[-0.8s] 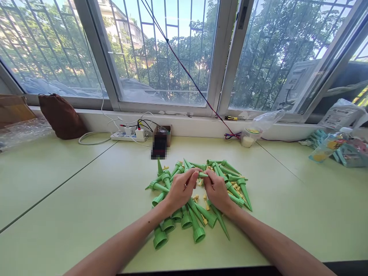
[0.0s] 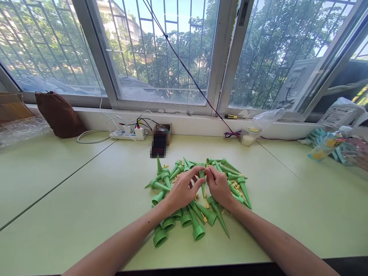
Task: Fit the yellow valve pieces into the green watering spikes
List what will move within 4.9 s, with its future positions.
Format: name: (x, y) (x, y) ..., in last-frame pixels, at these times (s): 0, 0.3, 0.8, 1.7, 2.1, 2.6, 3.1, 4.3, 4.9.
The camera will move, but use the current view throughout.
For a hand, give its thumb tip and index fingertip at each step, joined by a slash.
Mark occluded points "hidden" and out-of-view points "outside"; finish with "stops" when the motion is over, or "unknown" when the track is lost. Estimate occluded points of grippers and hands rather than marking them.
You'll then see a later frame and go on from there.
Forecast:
green watering spike: (202, 176) (202, 175) (199, 172) (199, 176) (199, 176) (200, 177) (200, 177) (188, 169) (188, 168)
left hand: (204, 180)/(206, 170) (201, 181)/(204, 166) (197, 177)/(201, 164) (203, 177)/(201, 163) (204, 178)/(201, 163) (203, 178)/(201, 165) (202, 180)/(201, 166) (192, 172)/(191, 164) (189, 179)/(186, 176)
right hand: (206, 170)/(207, 179) (207, 170)/(208, 180) (203, 172)/(205, 182) (199, 178)/(203, 178) (199, 178)/(203, 178) (198, 179)/(204, 180) (198, 179)/(204, 180) (199, 177)/(197, 177) (197, 181)/(196, 183)

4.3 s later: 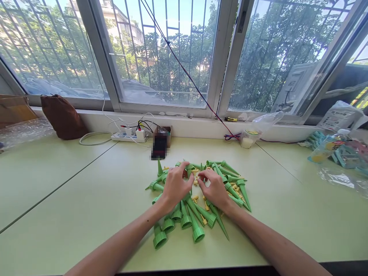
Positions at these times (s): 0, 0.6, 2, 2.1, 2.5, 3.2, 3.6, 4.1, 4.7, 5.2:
left hand: (192, 174)/(192, 166) (189, 181)/(187, 178) (190, 176)/(192, 176) (190, 176)/(192, 176) (191, 176)/(193, 177) (191, 176)/(194, 176) (191, 175)/(194, 176) (190, 178)/(193, 177) stops
right hand: (199, 179)/(197, 179) (197, 183)/(196, 184) (196, 183)/(194, 183) (196, 185)/(192, 181) (195, 187)/(193, 188) (196, 184)/(194, 175) (196, 185)/(193, 183) (196, 186)/(191, 185) (195, 185)/(190, 183) (196, 187)/(192, 188)

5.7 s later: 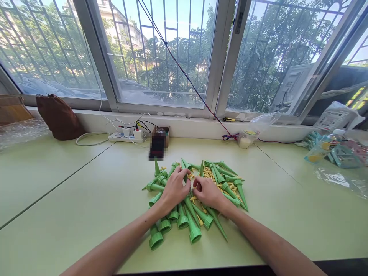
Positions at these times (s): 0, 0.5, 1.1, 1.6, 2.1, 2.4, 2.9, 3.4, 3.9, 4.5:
left hand: (187, 179)/(191, 176) (188, 178)/(192, 177) (191, 178)/(195, 179) (191, 179)/(197, 178) (191, 178)/(197, 176) (192, 178)/(198, 175) (191, 177)/(197, 172) stops
right hand: (195, 190)/(195, 190) (194, 179)/(194, 181) (196, 177)/(194, 179) (199, 175)/(197, 179) (199, 175)/(196, 178) (198, 174)/(196, 178) (195, 177)/(195, 175) (195, 177)/(194, 175) (195, 176)/(195, 175) (196, 175)/(196, 180)

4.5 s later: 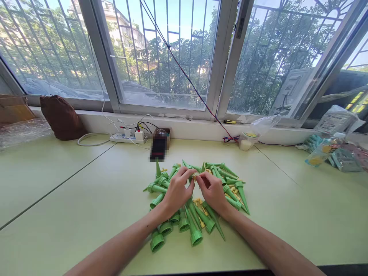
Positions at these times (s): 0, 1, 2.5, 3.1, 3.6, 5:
right hand: (197, 177)/(197, 182) (195, 179)/(203, 189) (195, 180)/(201, 189) stops

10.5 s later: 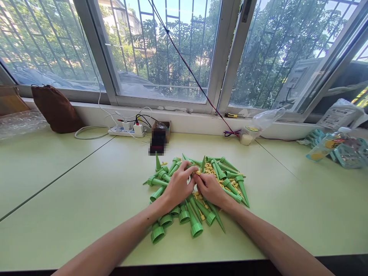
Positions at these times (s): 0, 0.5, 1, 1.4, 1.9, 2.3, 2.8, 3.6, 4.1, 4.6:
right hand: (194, 174)/(199, 187) (194, 175)/(200, 188) (194, 174)/(199, 188) (194, 174)/(199, 188) (194, 175)/(199, 188) (194, 175)/(199, 189) (195, 175)/(198, 184) (189, 204)/(194, 203) (191, 192)/(195, 193) (197, 181)/(197, 179)

